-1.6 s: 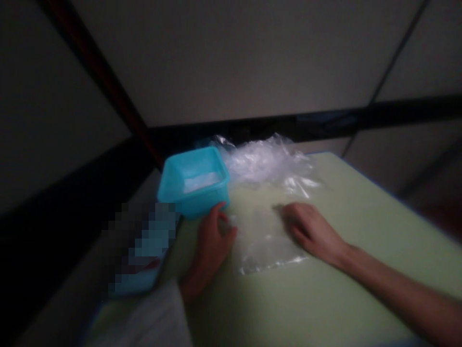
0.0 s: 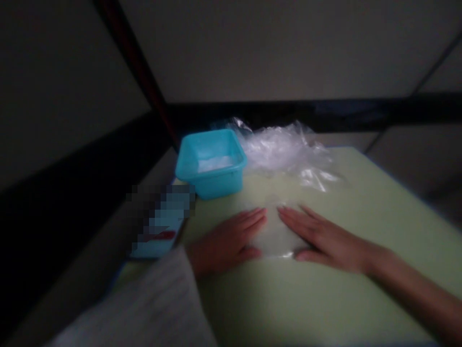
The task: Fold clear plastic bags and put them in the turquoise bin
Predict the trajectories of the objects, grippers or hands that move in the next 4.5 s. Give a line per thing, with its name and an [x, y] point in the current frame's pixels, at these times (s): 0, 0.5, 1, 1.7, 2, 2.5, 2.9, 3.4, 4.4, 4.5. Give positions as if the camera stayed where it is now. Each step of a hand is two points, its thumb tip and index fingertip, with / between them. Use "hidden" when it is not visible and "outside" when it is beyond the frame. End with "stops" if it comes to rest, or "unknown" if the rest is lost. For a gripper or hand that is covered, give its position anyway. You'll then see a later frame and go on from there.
left hand: [264, 256]/[271, 220] [257, 264]/[266, 217] [240, 240]/[261, 221] [251, 256]/[261, 220] [250, 258]/[261, 220] [264, 271]/[271, 216] [280, 293]/[277, 230] [275, 293]/[285, 246] [266, 263]/[271, 241] [266, 264]/[272, 237]

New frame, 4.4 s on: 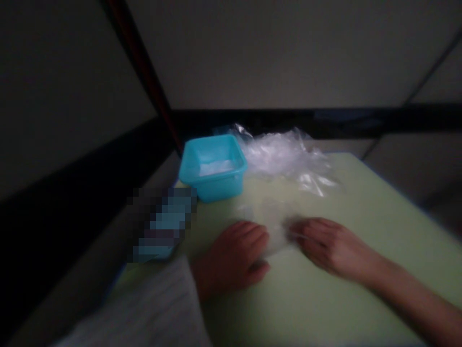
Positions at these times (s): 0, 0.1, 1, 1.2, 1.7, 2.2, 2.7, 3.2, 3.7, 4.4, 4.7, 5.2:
clear plastic bag: [274, 229] [275, 232] [284, 246] [280, 249] [269, 246] [278, 248] [276, 244] [276, 245] [276, 245] [277, 244] stops
left hand: [265, 268]/[270, 246] [264, 269]/[271, 242] [259, 231]/[255, 240] [262, 241]/[260, 229] [238, 216]/[233, 195] [247, 225]/[253, 208] [250, 228]/[256, 217] [252, 230]/[256, 226] [249, 228]/[256, 213] [249, 226]/[255, 214] [245, 221]/[250, 209] [251, 226]/[257, 224]
right hand: [302, 250]/[295, 249] [303, 249]/[293, 248] [306, 220]/[307, 226] [296, 222]/[297, 220] [322, 275]/[313, 263] [296, 224]/[292, 216] [296, 215]/[292, 208] [286, 206]/[294, 209] [288, 206]/[293, 210] [287, 204]/[292, 202] [288, 207]/[291, 198] [312, 256]/[312, 258]

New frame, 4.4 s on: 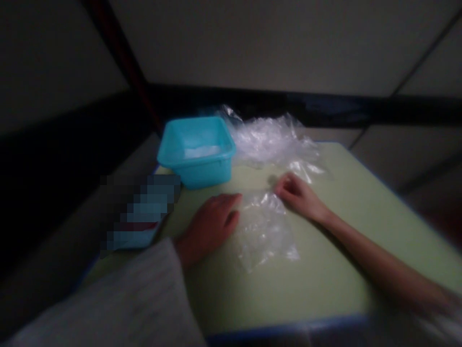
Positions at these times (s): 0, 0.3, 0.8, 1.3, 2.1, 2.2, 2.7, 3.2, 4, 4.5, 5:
clear plastic bag: [264, 228] [262, 227] [263, 225] [261, 225] [263, 222] [263, 221] [257, 214] [261, 199] [256, 202] stops
left hand: [236, 212]/[243, 200] [232, 207]/[239, 195] [238, 211]/[245, 210] [244, 218]/[249, 219] [245, 219]/[249, 223] [245, 220]/[250, 223] [231, 209]/[237, 211] [230, 203]/[234, 193] [233, 211]/[232, 181] [235, 213]/[232, 184] [234, 214]/[231, 186]
right hand: [276, 189]/[281, 188] [276, 193]/[280, 185] [298, 239]/[297, 241] [297, 256]/[308, 263] [296, 234]/[298, 239] [295, 230]/[292, 233] [296, 223]/[284, 221] [287, 203]/[289, 191] [284, 200]/[279, 185] [288, 203]/[290, 188] [290, 210]/[288, 189]

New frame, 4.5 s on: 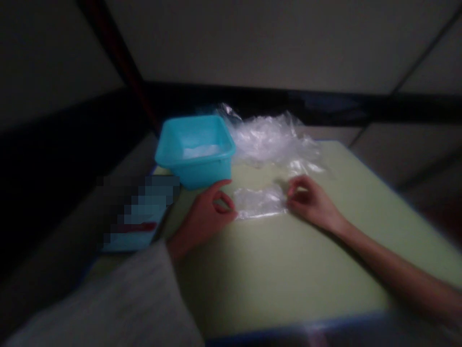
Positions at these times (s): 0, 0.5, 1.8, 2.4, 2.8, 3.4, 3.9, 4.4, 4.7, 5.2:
clear plastic bag: [260, 202] [259, 204] [250, 202] [249, 203] [249, 203] [247, 203] [252, 208] stops
left hand: [235, 214]/[232, 185] [234, 216]/[231, 186] [266, 249]/[274, 212] [266, 263]/[275, 218] [264, 267]/[275, 225] [264, 267]/[275, 224] [232, 223]/[238, 197] [230, 210]/[233, 192] [243, 219]/[247, 213] [249, 233]/[251, 230]
right hand: [289, 204]/[291, 189] [291, 210]/[288, 190] [290, 227]/[275, 221] [286, 222]/[276, 216] [287, 222]/[278, 218] [284, 226]/[272, 210] [284, 226]/[273, 209] [284, 234]/[279, 229] [280, 229]/[284, 233] [278, 230]/[278, 232]

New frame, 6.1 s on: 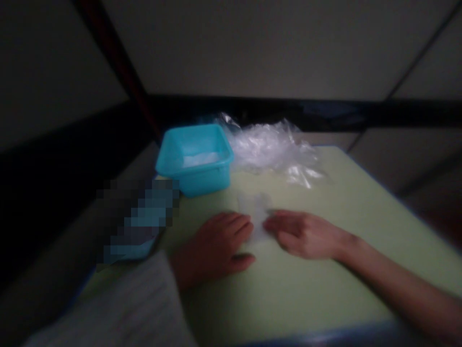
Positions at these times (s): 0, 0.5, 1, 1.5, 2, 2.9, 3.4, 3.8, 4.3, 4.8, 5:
left hand: [251, 254]/[253, 231] [246, 232]/[251, 234] [246, 219]/[247, 203] [244, 219]/[241, 195] [255, 234]/[260, 207] [257, 249]/[262, 215] [255, 252]/[261, 214] [254, 251]/[257, 211] [253, 250]/[257, 212] [250, 219]/[250, 223] [249, 215]/[247, 214]
right hand: [279, 239]/[276, 241] [279, 236]/[269, 231] [274, 207]/[278, 206] [260, 250]/[254, 209] [260, 249]/[255, 205] [263, 248]/[256, 206] [273, 237]/[264, 212] [274, 228]/[267, 226] [272, 226]/[267, 226] [277, 205]/[279, 208] [266, 204]/[271, 190]

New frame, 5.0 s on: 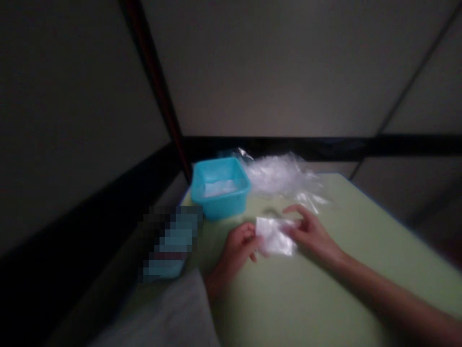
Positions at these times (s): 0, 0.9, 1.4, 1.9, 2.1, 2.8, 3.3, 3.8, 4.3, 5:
clear plastic bag: [276, 236] [277, 236] [317, 206] [276, 205] [274, 205] [274, 216] [276, 217] [275, 217] [272, 221] [257, 199]
turquoise plastic bin: [220, 187] [224, 189] [267, 206] [283, 220] [283, 222] [284, 221] [285, 222] [284, 221] [284, 226] [252, 193]
left hand: [266, 238]/[263, 238] [225, 206]/[228, 201] [260, 252]/[265, 250] [268, 272]/[276, 267] [269, 271]/[276, 268] [266, 274]/[274, 272] [266, 275]/[273, 272] [263, 275]/[274, 272] [261, 278]/[274, 270] [244, 229]/[249, 229]
right hand: [281, 228]/[284, 215] [281, 226]/[284, 218] [323, 195]/[327, 185] [291, 202]/[291, 204] [288, 201]/[286, 209] [305, 230]/[292, 239] [302, 231]/[294, 243] [295, 225]/[288, 237] [288, 222]/[281, 228] [321, 186]/[310, 187]

